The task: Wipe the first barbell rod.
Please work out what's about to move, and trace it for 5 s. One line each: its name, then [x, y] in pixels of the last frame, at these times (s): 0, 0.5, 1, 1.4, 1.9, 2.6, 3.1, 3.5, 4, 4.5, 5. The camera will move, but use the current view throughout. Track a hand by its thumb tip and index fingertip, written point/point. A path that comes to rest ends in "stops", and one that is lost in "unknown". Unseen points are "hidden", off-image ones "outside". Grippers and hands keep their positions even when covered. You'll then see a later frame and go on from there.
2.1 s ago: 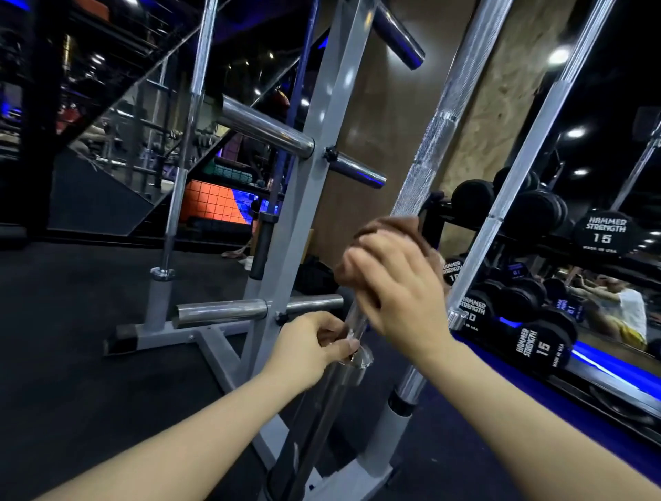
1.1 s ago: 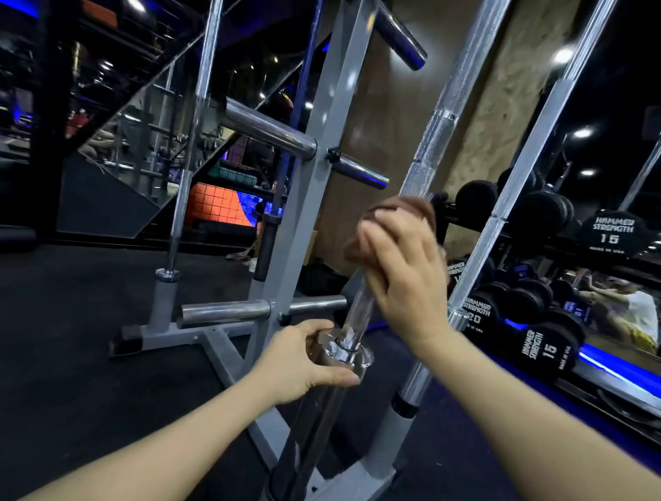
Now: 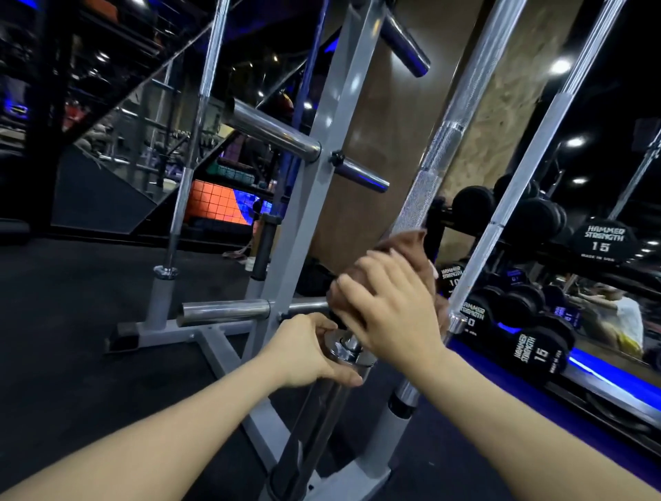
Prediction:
brown cleaning cloth: [387, 274] [381, 282] [367, 280] [406, 241] [401, 246] [373, 298] [370, 304] [369, 300] [396, 387] [431, 367] [410, 345]
left hand: [363, 381]/[338, 324] [364, 384]/[342, 329] [362, 382]/[337, 334] [362, 385]/[340, 338] [362, 383]/[339, 333] [362, 384]/[342, 339] [360, 385]/[344, 339] [363, 387]/[342, 334] [354, 386]/[343, 308] [387, 309]/[388, 303] [408, 270]/[434, 303]
right hand: [344, 295]/[350, 274] [359, 315]/[348, 277] [340, 280]/[349, 262] [369, 273]/[368, 249] [365, 276]/[364, 250] [346, 324]/[341, 299] [347, 328]/[340, 298] [334, 303]/[353, 288] [371, 351]/[370, 345] [459, 284]/[414, 278] [418, 273]/[415, 279]

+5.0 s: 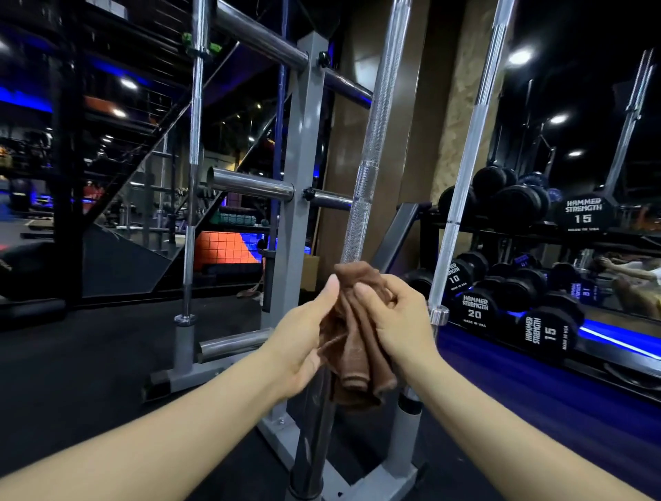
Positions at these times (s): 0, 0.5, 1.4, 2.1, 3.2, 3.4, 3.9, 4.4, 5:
brown cleaning cloth: [354, 336] [337, 225] [348, 281] [326, 350] [333, 349] [331, 347] [328, 367] [320, 364] [266, 396]
left hand: [340, 280]/[366, 301] [341, 233]/[332, 222] [354, 234]/[349, 239] [327, 299]/[325, 302] [361, 317]/[351, 319] [364, 319]/[357, 317] [345, 341]/[332, 337] [335, 341]/[339, 335] [305, 349]/[308, 342]
right hand: [352, 280]/[354, 286] [383, 216]/[381, 214] [358, 193]/[358, 207] stops

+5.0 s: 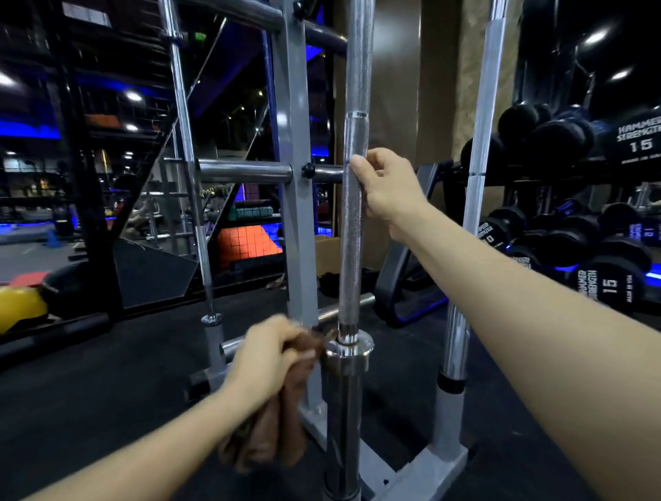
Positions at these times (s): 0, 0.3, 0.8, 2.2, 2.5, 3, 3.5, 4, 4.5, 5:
brown cleaning cloth: [277, 403] [308, 347] [318, 391] [354, 405] [312, 406] [303, 403] [312, 393] [337, 401] [385, 386] [350, 405]
left hand: [315, 345]/[317, 338] [337, 300]/[336, 293] [356, 333]/[359, 322] [383, 334]/[382, 336] [348, 341]/[339, 345] [340, 343]/[334, 347] [343, 330]/[343, 333] [356, 341]/[363, 342] [388, 307]/[387, 295] [372, 328]/[373, 335]
right hand: [350, 155]/[349, 168] [351, 156]/[351, 173] [353, 156]/[352, 175] [348, 158]/[345, 172] [350, 156]/[346, 168] [350, 156]/[349, 168] [341, 186]/[335, 189] [330, 204]/[345, 201] stops

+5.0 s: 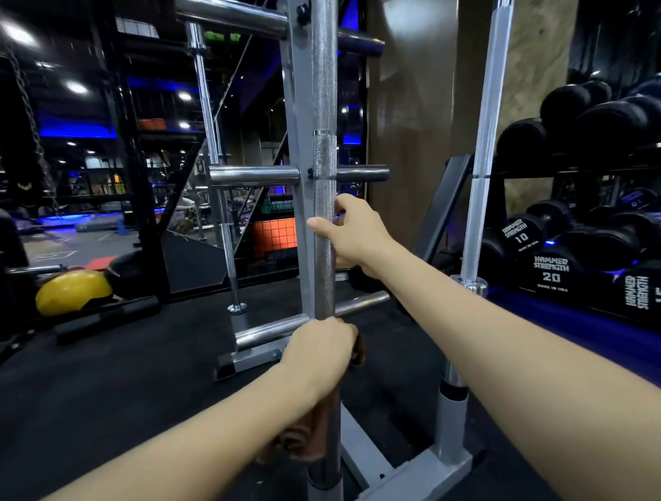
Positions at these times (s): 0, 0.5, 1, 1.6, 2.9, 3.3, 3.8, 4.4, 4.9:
brown cleaning cloth: [315, 405] [277, 380] [313, 398] [300, 410] [318, 439] [321, 450] [325, 477] [327, 405] [322, 377]
left hand: [344, 334]/[346, 341] [305, 331]/[305, 337] [321, 392]/[324, 360] [295, 358]/[295, 345] [311, 383]/[309, 380] [301, 384]/[301, 382] [298, 406]/[303, 401] [284, 402]/[283, 388] [291, 396]/[297, 374]
right hand: [307, 215]/[325, 206] [305, 215]/[321, 212] [316, 242]/[326, 229] [327, 312]/[323, 309] [343, 353]/[348, 340] [350, 357]/[346, 350] [298, 444]/[298, 398] [343, 409]/[342, 380] [341, 349]/[352, 337]

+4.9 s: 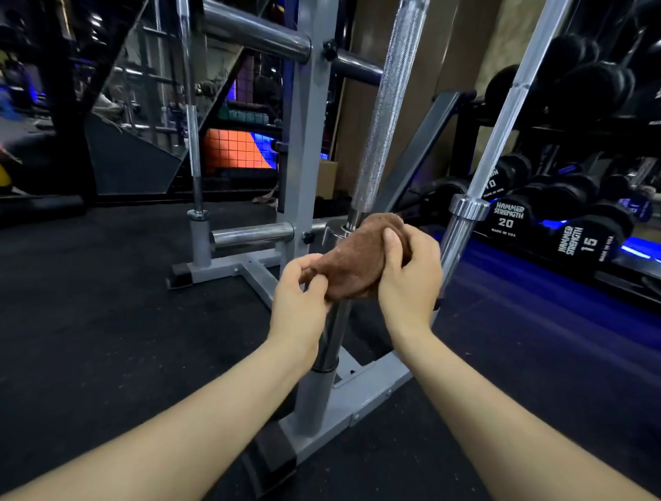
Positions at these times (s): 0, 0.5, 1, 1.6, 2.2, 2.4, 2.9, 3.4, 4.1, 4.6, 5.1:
brown cleaning cloth: [358, 258] [337, 242] [353, 267] [357, 297] [342, 296] [334, 301] [327, 367] [337, 321] [329, 326] [328, 373] [317, 314]
left hand: [321, 276]/[328, 255] [297, 288]/[307, 265] [311, 252]/[322, 231] [320, 257]/[328, 228] [306, 286]/[321, 280] [305, 296]/[324, 299] [307, 317]/[320, 311] [304, 316]/[321, 316] [302, 326]/[318, 331] [305, 311]/[321, 323] [292, 302]/[310, 314]
right hand: [389, 229]/[394, 221] [305, 240]/[302, 234] [351, 272]/[362, 223] [358, 275]/[376, 249] [342, 274]/[351, 268] [336, 277]/[361, 260] [321, 349]/[339, 329] [337, 296]/[362, 266] [331, 303]/[362, 275] [321, 346]/[348, 326] [326, 285]/[364, 276]

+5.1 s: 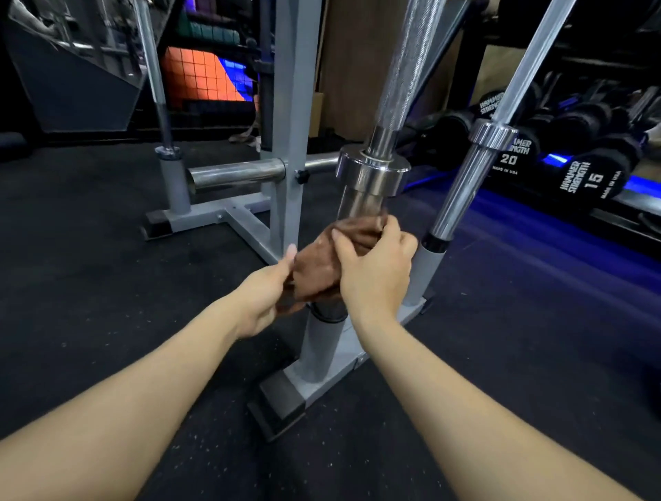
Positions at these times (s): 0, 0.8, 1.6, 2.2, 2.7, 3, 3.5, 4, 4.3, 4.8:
brown cleaning cloth: [328, 260] [312, 322] [334, 338] [324, 350] [319, 337] [330, 322] [324, 283] [315, 319] [316, 332] [355, 326]
left hand: [296, 247]/[319, 261] [297, 274]/[321, 286] [301, 284]/[322, 290] [302, 282]/[321, 292] [311, 309]/[304, 264] [355, 314]/[343, 262] [341, 268]/[319, 237] [330, 309]/[314, 297] [330, 326]/[320, 307] [329, 345]/[352, 321]
right hand: [339, 226]/[382, 215] [321, 293]/[347, 290] [329, 318]/[341, 310] [330, 330]/[341, 313] [314, 319]/[325, 287] [349, 294]/[329, 270] [373, 258]/[374, 229] [357, 294]/[354, 270] [370, 302]/[365, 281] [370, 317]/[359, 310]

